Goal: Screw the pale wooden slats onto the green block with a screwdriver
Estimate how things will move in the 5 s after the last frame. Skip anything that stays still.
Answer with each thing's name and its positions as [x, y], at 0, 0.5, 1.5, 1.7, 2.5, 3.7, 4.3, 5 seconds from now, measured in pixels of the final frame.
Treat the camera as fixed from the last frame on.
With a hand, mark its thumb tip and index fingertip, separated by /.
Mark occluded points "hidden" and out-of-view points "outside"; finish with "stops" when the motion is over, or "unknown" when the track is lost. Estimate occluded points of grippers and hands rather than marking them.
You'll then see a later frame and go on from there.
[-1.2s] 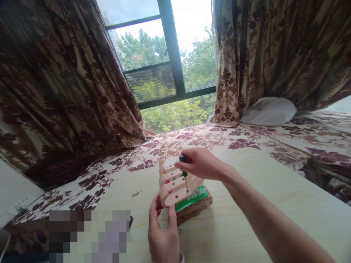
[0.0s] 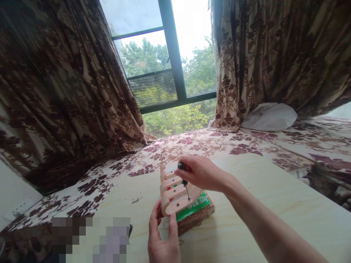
right hand: [177, 172]/[186, 173] [179, 178]/[184, 179] [179, 173]/[189, 174] [178, 175]/[185, 176] [177, 176]/[188, 179] [177, 176]/[186, 176] [178, 179]/[187, 181] [179, 175]/[189, 176]

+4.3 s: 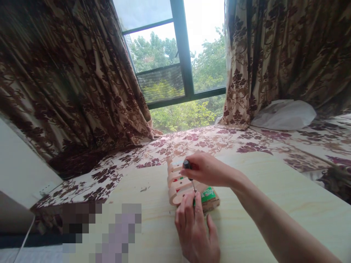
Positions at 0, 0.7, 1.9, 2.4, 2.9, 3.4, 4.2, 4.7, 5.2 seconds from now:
right hand: [185, 171]/[194, 173] [186, 167]/[196, 168] [186, 165]/[192, 167] [185, 164]/[190, 166] [187, 161]/[191, 163] [186, 161]/[189, 162] [184, 164]/[188, 168] [185, 161]/[190, 164] [185, 162]/[191, 164]

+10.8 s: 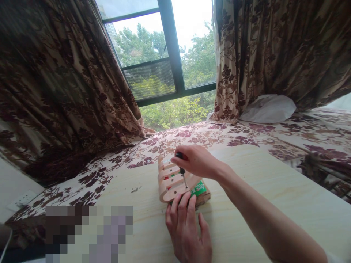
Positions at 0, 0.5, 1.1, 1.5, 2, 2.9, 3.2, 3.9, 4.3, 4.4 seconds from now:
right hand: [173, 160]/[179, 162] [175, 160]/[182, 163] [175, 161]/[180, 162] [173, 160]/[179, 164] [175, 164]/[179, 164] [174, 164]/[177, 166] [176, 162]/[179, 163] [172, 167]/[177, 169] stops

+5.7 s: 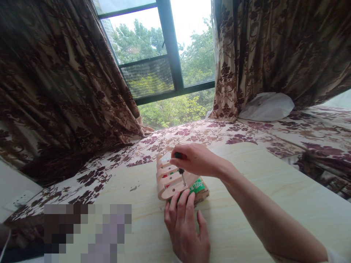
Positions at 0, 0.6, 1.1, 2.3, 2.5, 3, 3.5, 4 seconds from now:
right hand: [173, 161]/[176, 163] [176, 166]/[173, 165] [173, 160]/[179, 164] [175, 168]/[178, 168] stops

